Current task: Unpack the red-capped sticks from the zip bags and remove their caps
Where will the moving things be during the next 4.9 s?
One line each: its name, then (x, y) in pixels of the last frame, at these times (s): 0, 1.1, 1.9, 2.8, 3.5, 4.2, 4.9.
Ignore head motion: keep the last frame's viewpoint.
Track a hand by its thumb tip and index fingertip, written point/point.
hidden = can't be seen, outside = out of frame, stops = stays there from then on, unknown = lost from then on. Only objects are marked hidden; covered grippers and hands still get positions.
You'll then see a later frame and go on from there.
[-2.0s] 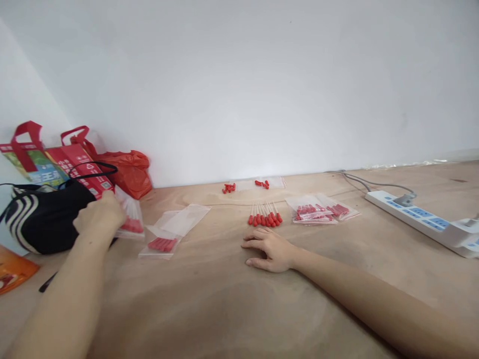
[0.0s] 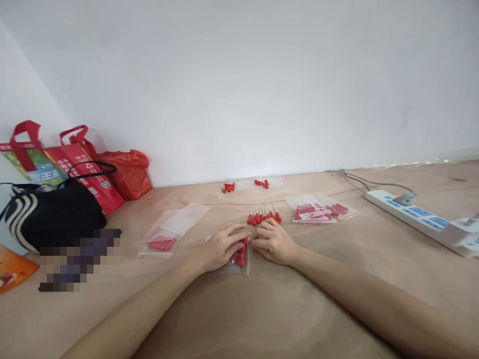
bunch of red-capped sticks: hidden hidden hidden hidden (238, 249) (262, 223) (239, 213)
left hand: (241, 244)/(251, 236) (237, 241)/(242, 247) (236, 251)/(243, 246) (235, 255)/(241, 242) (236, 260)/(242, 237) (234, 265)/(239, 242) (241, 209)/(240, 215)
right hand: (253, 244)/(250, 248) (255, 247)/(255, 250) (258, 260)/(259, 258) (249, 261)/(245, 252) (246, 258)/(244, 248) (272, 213)/(274, 211) (237, 217)/(235, 214)

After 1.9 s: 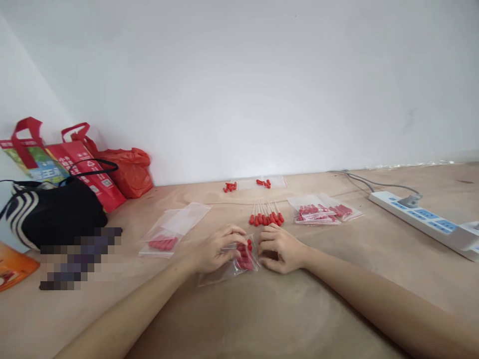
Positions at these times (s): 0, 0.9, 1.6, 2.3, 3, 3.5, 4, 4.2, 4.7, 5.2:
bunch of red-capped sticks: hidden hidden (240, 250) (265, 223) (241, 212) (240, 217) (244, 217) stops
left hand: (238, 251)/(245, 247) (237, 255)/(243, 242) (238, 261)/(244, 237) (236, 265)/(241, 242) (242, 209)/(242, 214) (247, 215)/(243, 215) (248, 213)/(244, 213) (252, 211)/(246, 211) (235, 243)/(238, 233) (238, 265)/(240, 238)
right hand: (260, 261)/(261, 258) (252, 262)/(247, 252) (248, 259)/(246, 248) (275, 213)/(276, 211) (238, 216)/(237, 213) (257, 220)/(255, 220) (256, 246)/(256, 249) (252, 251)/(253, 253) (245, 254)/(242, 248) (243, 258)/(248, 249)

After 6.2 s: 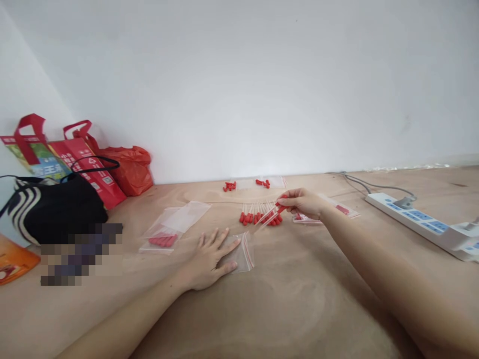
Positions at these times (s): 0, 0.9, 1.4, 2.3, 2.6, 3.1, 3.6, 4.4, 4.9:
clear zip bag of red-capped sticks: (230, 253) (230, 251) (229, 250) (174, 214) (170, 222) stops
clear zip bag of red-capped sticks: (163, 234) (163, 234) (163, 234) (163, 234) (163, 234) (163, 238) (188, 264) (226, 254) (225, 255)
bunch of red-capped sticks: (269, 215) (247, 215) (247, 215) hidden hidden hidden hidden hidden hidden
right hand: (278, 203)/(281, 204) (247, 219)/(246, 217) (252, 241)/(251, 235) (255, 264)/(253, 257) (256, 263)/(254, 257) (255, 263)/(253, 258) (255, 262)/(253, 257) (257, 247)/(250, 246) (255, 246)/(256, 248)

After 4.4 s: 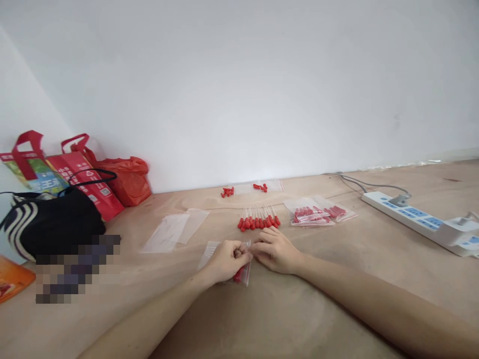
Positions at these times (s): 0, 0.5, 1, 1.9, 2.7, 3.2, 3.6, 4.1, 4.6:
clear zip bag of red-capped sticks: (225, 261) (224, 262) (223, 263) (222, 265) (223, 263) (228, 265) (239, 262) (239, 259) (236, 259)
left hand: (251, 255)/(245, 263) (252, 255)/(247, 263) (252, 256)/(247, 265) (247, 252)/(245, 259) (240, 246)/(239, 257) (237, 246)/(231, 254) (239, 274)/(244, 248) (237, 263)/(240, 247) (238, 264)/(240, 251)
right hand: (256, 252)/(249, 252) (255, 252)/(256, 254) (253, 251)/(255, 253) (254, 250)/(258, 254) (252, 252)/(250, 258) (259, 255)/(246, 258) (256, 251)/(251, 250) (252, 273)/(249, 249) (255, 266)/(252, 258)

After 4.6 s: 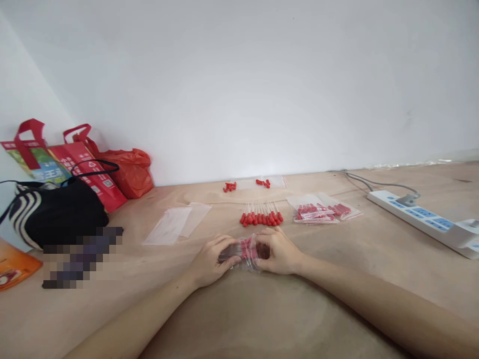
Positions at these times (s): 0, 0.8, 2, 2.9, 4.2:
bunch of red-capped sticks: (245, 247) (256, 246) (268, 212) (267, 214) hidden
bunch of red-capped sticks: hidden hidden (255, 248) (254, 249) (258, 213)
right hand: (256, 261)/(254, 253) (256, 259)/(250, 247) (271, 210)/(262, 209) (263, 249)/(262, 240) (256, 216)/(259, 215)

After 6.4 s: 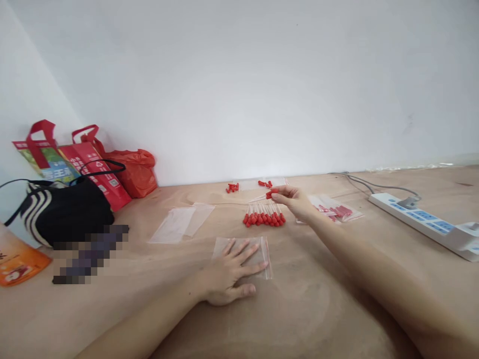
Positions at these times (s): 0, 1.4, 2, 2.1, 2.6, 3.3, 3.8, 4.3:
clear zip bag of red-capped sticks: (242, 258) (167, 228) stops
clear zip bag of red-capped sticks: (320, 206) (320, 206) (320, 206) (315, 210) (291, 216) (243, 273) stops
bunch of red-capped sticks: (262, 196) (239, 218) stops
left hand: (253, 285)/(266, 262) (171, 230)/(158, 211) (177, 229)/(183, 218) (181, 227)/(184, 216) (197, 225)/(199, 216) (245, 245)/(253, 240) (257, 246)/(260, 251) (255, 246)/(257, 250)
right hand: (271, 196)/(270, 192) (289, 226)/(282, 222) (303, 219)/(303, 210) (308, 215)/(305, 212) (304, 192)/(300, 195) (260, 247)/(259, 238) (257, 250)/(255, 241) (265, 254)/(257, 239)

